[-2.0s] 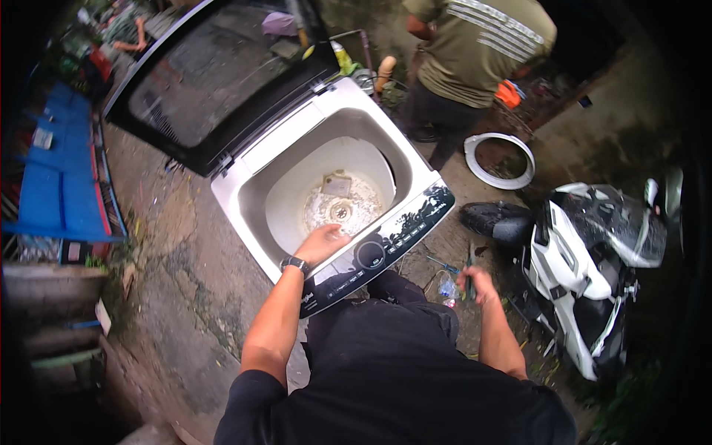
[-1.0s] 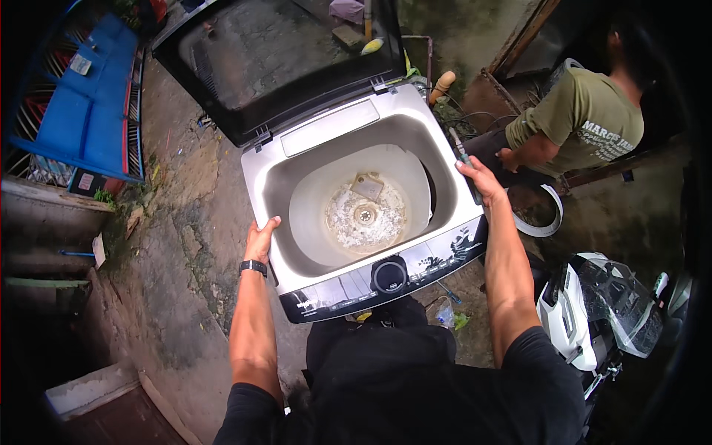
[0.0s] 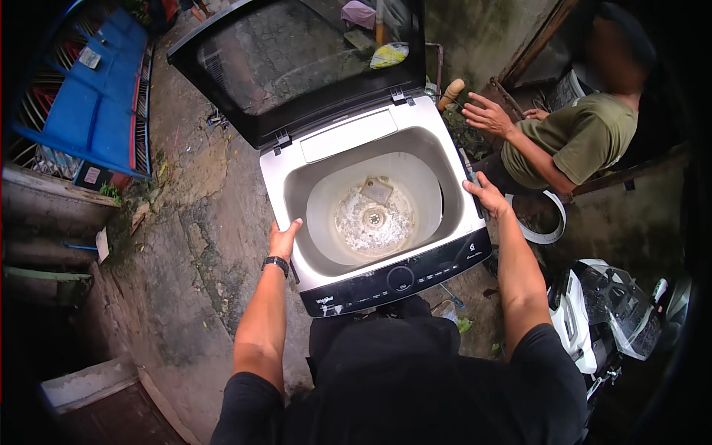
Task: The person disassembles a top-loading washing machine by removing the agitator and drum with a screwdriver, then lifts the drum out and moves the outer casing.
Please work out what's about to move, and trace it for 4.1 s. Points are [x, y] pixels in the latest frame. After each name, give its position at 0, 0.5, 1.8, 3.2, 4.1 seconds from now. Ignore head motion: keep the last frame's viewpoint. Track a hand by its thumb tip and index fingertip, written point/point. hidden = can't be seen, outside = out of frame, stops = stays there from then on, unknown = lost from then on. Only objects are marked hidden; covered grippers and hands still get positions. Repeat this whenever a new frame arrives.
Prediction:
top-loading washing machine: [373, 204] [379, 208] [389, 211] [370, 197] [370, 197]
black-framed glass washer lid: [300, 61] [294, 71] [303, 62] [312, 47] [312, 47]
teal-handled pliers: [469, 172] [486, 201] [367, 327] [318, 338] [377, 270]
left hand: [298, 221]/[287, 219] [301, 219]/[286, 212] [275, 160]/[290, 164] [266, 252]/[272, 252] [386, 278]/[386, 275]
right hand: [463, 182]/[466, 182] [474, 209]/[494, 205] [384, 310]/[385, 311] [328, 329]/[335, 330] [375, 364]/[391, 359]

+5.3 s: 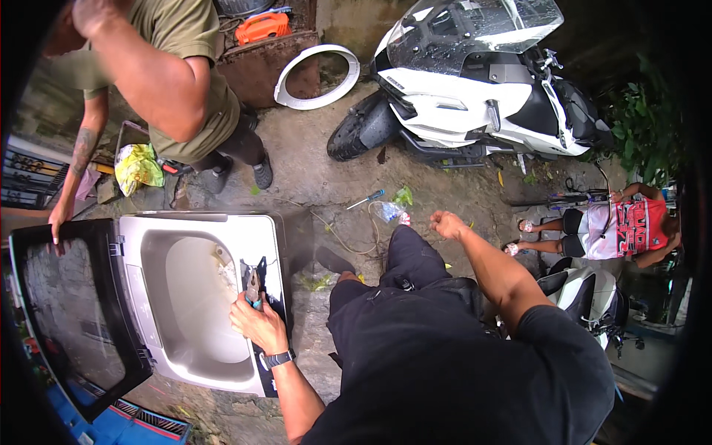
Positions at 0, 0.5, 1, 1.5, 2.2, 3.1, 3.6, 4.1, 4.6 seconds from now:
teal-handled pliers: [255, 291] [259, 316] hidden hidden [269, 310] [248, 299] [254, 270] [261, 289] [258, 286]
plastic-wrapped extension cord socket: [393, 212] [393, 212] [387, 213] [375, 213] outside [305, 33] [302, 29] stops
left hand: [261, 297]/[244, 294] [257, 315]/[246, 315] unknown
right hand: [430, 226]/[431, 218] [403, 219]/[404, 217] [392, 220]/[389, 218] [378, 210]/[377, 203] outside [318, 35]/[325, 32] [304, 38]/[306, 38] [272, 40]/[264, 34] [281, 53]/[281, 55]

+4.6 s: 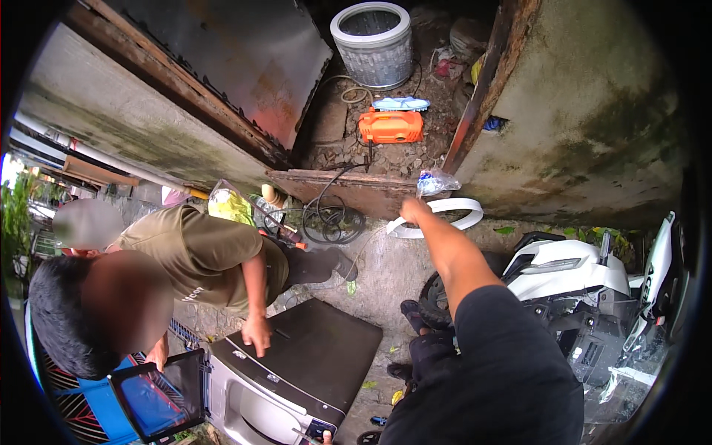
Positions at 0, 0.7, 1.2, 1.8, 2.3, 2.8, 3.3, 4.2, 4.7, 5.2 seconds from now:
black-framed glass washer lid: [161, 395] [161, 395] [161, 395] [161, 395] [161, 395] [161, 395] [217, 421] [229, 417] [255, 406] [262, 401]
teal-handled pliers: [309, 437] [313, 434] [316, 432] [314, 434] outside outside outside outside outside outside
left hand: [328, 427]/[310, 425] [328, 419]/[315, 417] [335, 427]/[322, 433] [335, 425]/[321, 430] outside outside outside outside outside outside
right hand: [408, 209]/[409, 205] [404, 110]/[400, 101] [401, 130]/[396, 110] [410, 191]/[399, 174] [373, 334]/[371, 330] [364, 346]/[365, 338] [326, 425]/[324, 412] outside [342, 424]/[341, 417] [328, 408]/[330, 392]

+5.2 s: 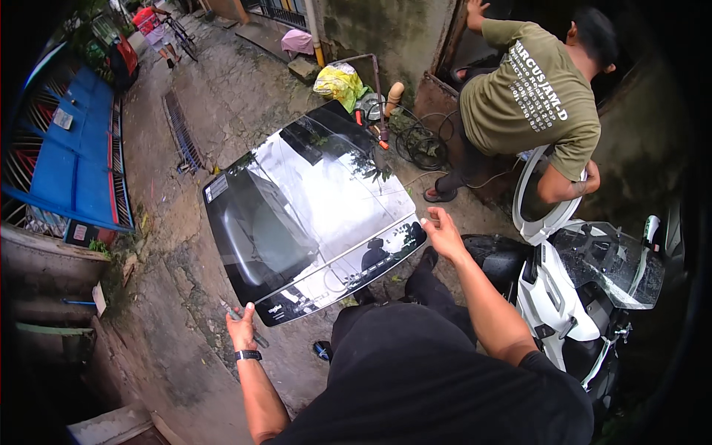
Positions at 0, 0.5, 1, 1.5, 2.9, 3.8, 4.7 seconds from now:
black-framed glass washer lid: [309, 206] [309, 206] [309, 206] [310, 205] [237, 110] [227, 87] [246, 83]
teal-handled pliers: [240, 320] [248, 322] [374, 265] [449, 250] [439, 246] [434, 255] [433, 248]
left hand: [250, 303]/[238, 308] [256, 309]/[246, 311] [376, 288]/[353, 253] [276, 295]/[236, 284] [137, 111]/[129, 128] [251, 289]/[260, 290] [248, 293]/[258, 297]
right hand: [424, 220]/[430, 209] [431, 248]/[438, 234] [362, 262]/[356, 267] [431, 239]/[439, 237] [420, 245]/[433, 235] [422, 231]/[422, 240] [415, 220]/[419, 231]

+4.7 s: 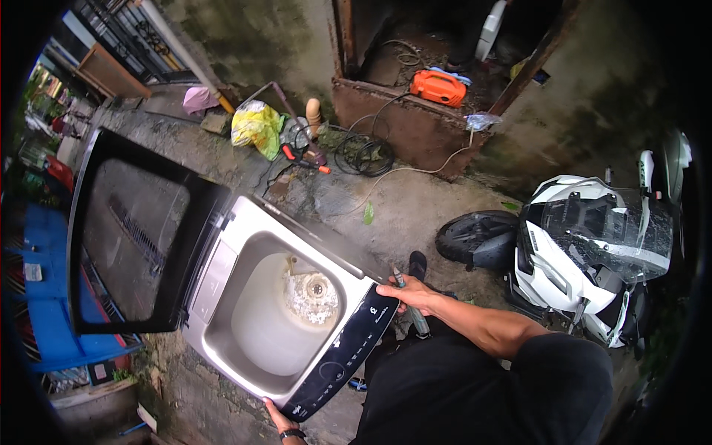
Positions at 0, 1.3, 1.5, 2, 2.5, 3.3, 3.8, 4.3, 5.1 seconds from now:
black-framed glass washer lid: [142, 234] [142, 249] stops
teal-handled pliers: [409, 303] [427, 276] [471, 213] [438, 126] [444, 164] [450, 223] [450, 269] [436, 285] [472, 378]
left hand: [263, 401]/[274, 393] [275, 384]/[280, 379] [271, 368]/[264, 365] [381, 256]/[360, 249] [374, 260]/[358, 248] [382, 257]/[374, 248] [275, 386]/[260, 386] [271, 393]/[267, 397] [252, 373]/[235, 379]
right hand: [378, 291]/[389, 284] [406, 264]/[404, 268] [452, 195]/[454, 191] [454, 125]/[447, 125] [450, 117]/[445, 101] [442, 223]/[445, 227] [435, 266]/[435, 254] [427, 291]/[430, 294] [465, 378]/[463, 381]

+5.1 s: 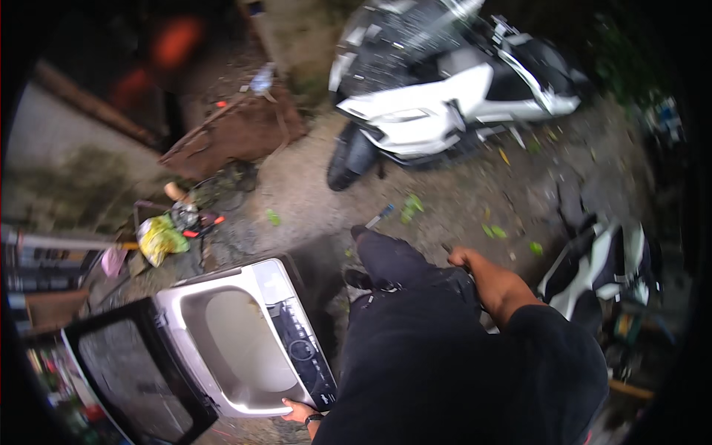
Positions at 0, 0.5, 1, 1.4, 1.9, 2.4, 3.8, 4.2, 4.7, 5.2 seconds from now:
teal-handled pliers: [455, 256] [476, 267] [488, 242] [486, 217] [385, 205] [349, 202] [503, 208] [546, 196] [558, 164] [498, 148]
blue-handled screwdriver: [380, 216] [380, 216] [380, 216] [380, 216] [380, 216] [380, 216] [504, 209] [546, 198] [560, 169] [501, 151]
long thin metal rod: hidden [384, 251] [384, 251] [384, 251] [384, 251] [378, 249] [439, 236] [496, 207] [487, 161] [446, 156]
left hand: [281, 400]/[281, 415] [269, 409]/[288, 416] [412, 373]/[412, 378] [440, 296]/[439, 295] [412, 267]/[410, 270] [399, 264]/[396, 267] [439, 251]/[440, 250] [491, 213]/[486, 210] [498, 158]/[497, 163] [463, 153]/[461, 157]
right hand: [448, 262]/[451, 265] [471, 270]/[473, 268] [481, 242]/[480, 233] [486, 222]/[483, 212] [386, 208]/[383, 203] [354, 204]/[351, 197] [495, 210]/[492, 201] [541, 198]/[537, 191] [558, 169]/[556, 164] [499, 153]/[495, 146]

